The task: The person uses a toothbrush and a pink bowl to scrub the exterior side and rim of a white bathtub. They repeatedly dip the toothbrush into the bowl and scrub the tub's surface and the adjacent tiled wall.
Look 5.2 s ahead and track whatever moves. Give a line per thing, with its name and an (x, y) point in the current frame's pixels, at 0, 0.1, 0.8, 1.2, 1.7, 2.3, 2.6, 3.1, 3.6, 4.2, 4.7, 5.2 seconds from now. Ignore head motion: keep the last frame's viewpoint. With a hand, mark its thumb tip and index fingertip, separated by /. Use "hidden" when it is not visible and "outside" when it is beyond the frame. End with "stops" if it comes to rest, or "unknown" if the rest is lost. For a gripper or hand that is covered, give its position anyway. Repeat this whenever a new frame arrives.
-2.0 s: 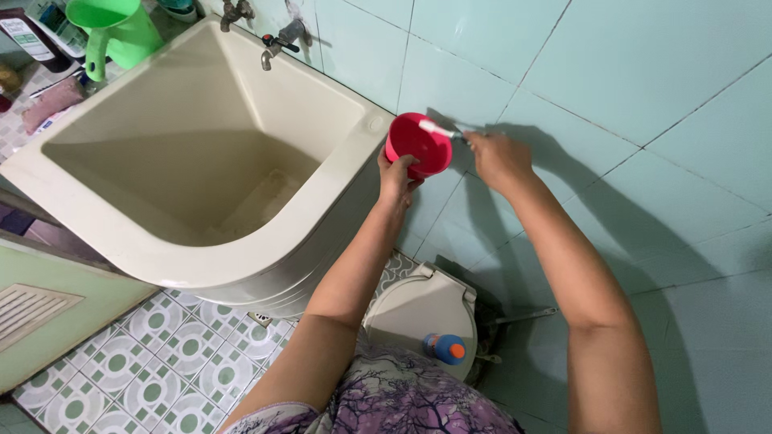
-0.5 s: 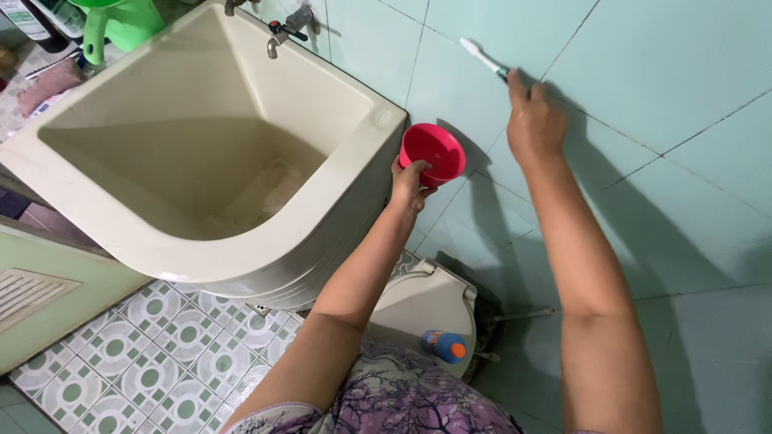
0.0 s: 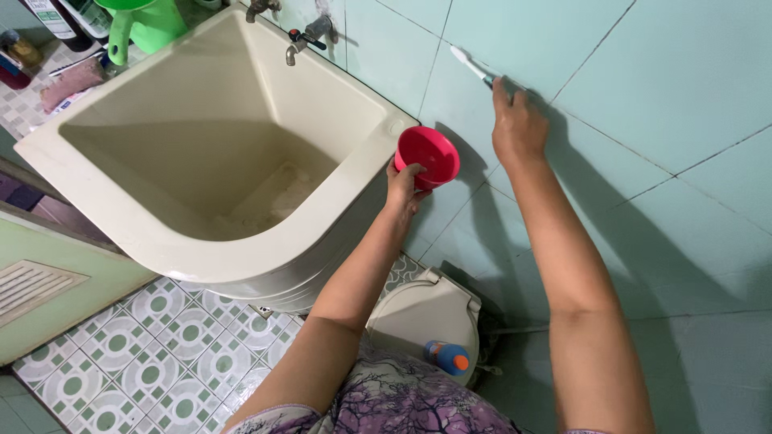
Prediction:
pink plastic bowl: (427, 158) (426, 157) (398, 137) (407, 141) (413, 144) (410, 142) (410, 138) (410, 144) stops
white and green toothbrush: (482, 75) (479, 93) (421, 169) (462, 107) (475, 108) (472, 116) (483, 81) (479, 100) (482, 94) (467, 123) (449, 143) (461, 101)
left hand: (422, 170)/(398, 153) (421, 170)/(398, 152) (395, 154)/(367, 129) (397, 143)/(379, 137) (400, 142)/(376, 136) (395, 137)/(383, 137) (393, 135)/(381, 136) (395, 141)/(383, 142) (403, 140)/(389, 140) (403, 141)/(391, 144) (402, 141)/(388, 135) (398, 140)/(386, 143)
right hand: (504, 112)/(499, 83) (498, 121)/(493, 94) (443, 172)/(432, 166) (482, 126)/(472, 105) (494, 132)/(487, 108) (493, 128)/(484, 106) (503, 106)/(495, 82) (499, 120)/(490, 96) (501, 119)/(495, 94) (484, 134)/(478, 117) (471, 148)/(460, 143) (480, 122)/(471, 106)

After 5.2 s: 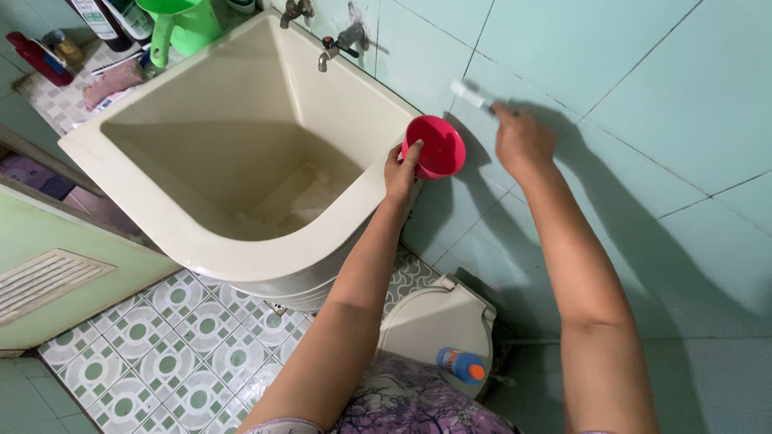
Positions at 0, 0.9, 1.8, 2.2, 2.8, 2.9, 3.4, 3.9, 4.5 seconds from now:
white and green toothbrush: (485, 105) (481, 111) (471, 110) (471, 97) (469, 108) (476, 87) (475, 87) (473, 105) (461, 158)
right hand: (503, 127)/(495, 110) (501, 125)/(492, 101) (484, 118)/(478, 93) (484, 104)/(479, 86) (483, 118)/(479, 100) (493, 99)/(489, 81) (494, 99)/(488, 78) (490, 123)/(485, 107) (482, 155)/(471, 152)

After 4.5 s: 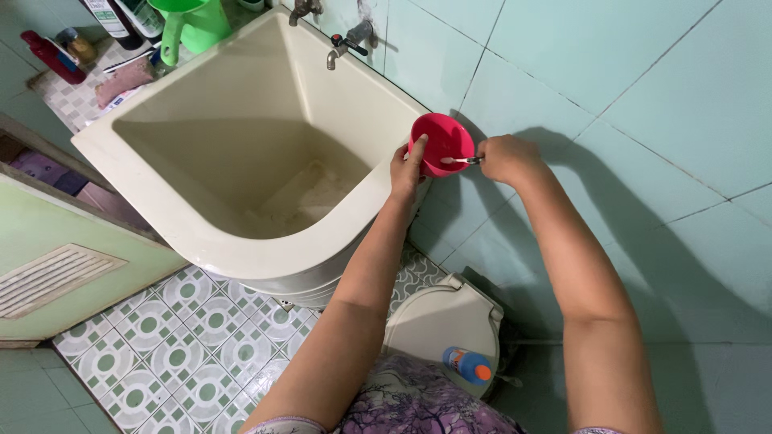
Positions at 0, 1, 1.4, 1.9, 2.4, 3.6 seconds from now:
white and green toothbrush: (469, 160) (475, 106) (470, 106) (482, 135) (485, 76) (481, 82)
right hand: (490, 158)/(479, 155) (489, 108)/(481, 93) (484, 112)/(478, 96) (505, 138)/(496, 133) (506, 102)/(498, 87) (496, 100)/(490, 82)

